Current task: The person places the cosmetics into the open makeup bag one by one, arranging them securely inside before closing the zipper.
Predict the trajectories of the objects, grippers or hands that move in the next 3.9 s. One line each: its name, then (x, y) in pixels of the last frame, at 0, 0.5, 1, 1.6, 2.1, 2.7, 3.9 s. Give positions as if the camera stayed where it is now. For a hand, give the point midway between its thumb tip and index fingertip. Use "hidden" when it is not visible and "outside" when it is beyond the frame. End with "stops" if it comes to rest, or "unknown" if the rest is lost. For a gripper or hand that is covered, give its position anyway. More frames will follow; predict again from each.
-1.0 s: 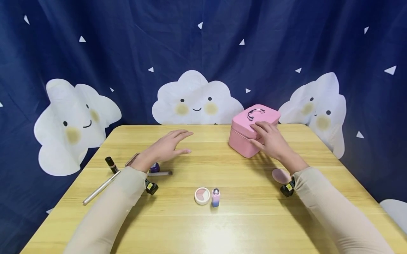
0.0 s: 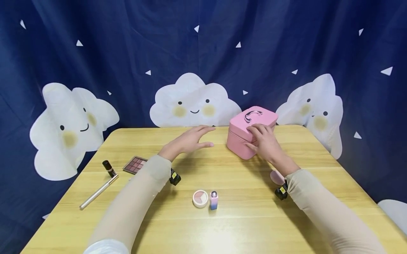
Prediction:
pink makeup case: (251, 132) (251, 132) (246, 134) (242, 135) (237, 138) (226, 144) (214, 152)
left hand: (214, 135) (224, 133) (232, 129) (232, 133) (228, 138) (217, 148) (206, 159)
right hand: (246, 137) (245, 135) (243, 138) (243, 138) (240, 142) (231, 150) (227, 160)

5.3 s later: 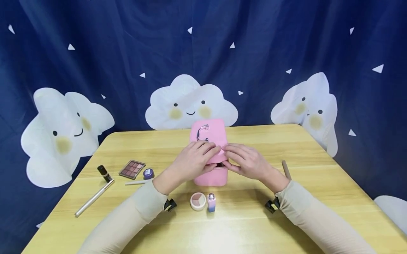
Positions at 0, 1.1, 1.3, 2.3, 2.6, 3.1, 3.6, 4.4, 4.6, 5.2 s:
pink makeup case: (209, 151) (207, 152) (205, 151) (202, 152) stops
left hand: (217, 157) (197, 146) (191, 146) (174, 152) (173, 149) (169, 153) stops
right hand: (223, 158) (222, 170) (222, 170) (228, 170) (229, 171) (228, 170) (229, 171) (229, 171) (229, 171) (224, 176)

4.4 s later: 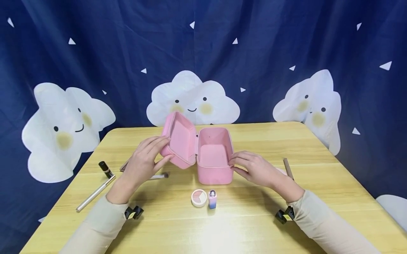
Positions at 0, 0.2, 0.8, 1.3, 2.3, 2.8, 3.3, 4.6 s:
small pink and blue bottle with silver cap: (212, 199) (212, 199) (212, 199) (212, 199) (216, 194) (218, 176) (214, 155) (204, 163)
right hand: (231, 169) (231, 169) (226, 174) (211, 197) (213, 193) (217, 173) (214, 150) (201, 161)

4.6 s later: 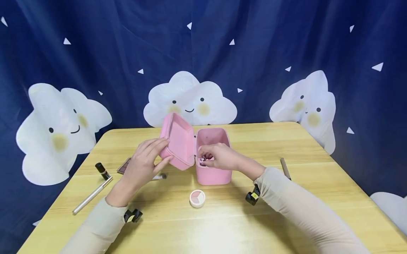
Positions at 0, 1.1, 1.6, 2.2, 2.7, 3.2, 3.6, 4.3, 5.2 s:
right hand: (199, 161) (200, 164) (201, 159) (209, 159) (230, 153) (227, 169) (212, 185) (196, 198) (190, 207)

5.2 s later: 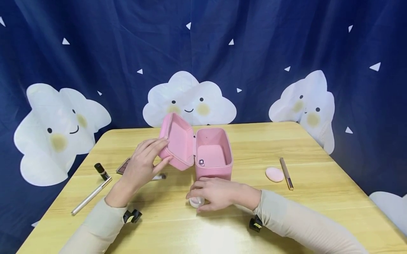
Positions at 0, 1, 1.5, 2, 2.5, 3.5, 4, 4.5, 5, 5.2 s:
round white makeup compact: (196, 200) (200, 196) (205, 184) (210, 167) (212, 153) (209, 141) (206, 139) stops
right hand: (190, 207) (194, 200) (200, 189) (205, 170) (208, 156) (205, 142) (201, 140) stops

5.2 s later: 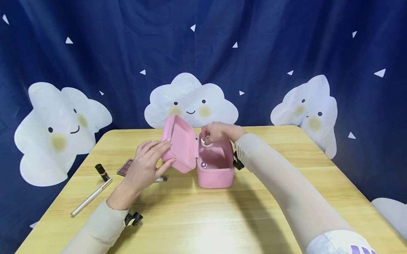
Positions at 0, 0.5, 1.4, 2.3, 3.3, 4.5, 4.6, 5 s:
round white makeup compact: (207, 141) (205, 145) (205, 153) stops
right hand: (205, 142) (203, 146) (207, 150) (204, 148) (217, 141) (254, 162) (257, 164) (265, 172)

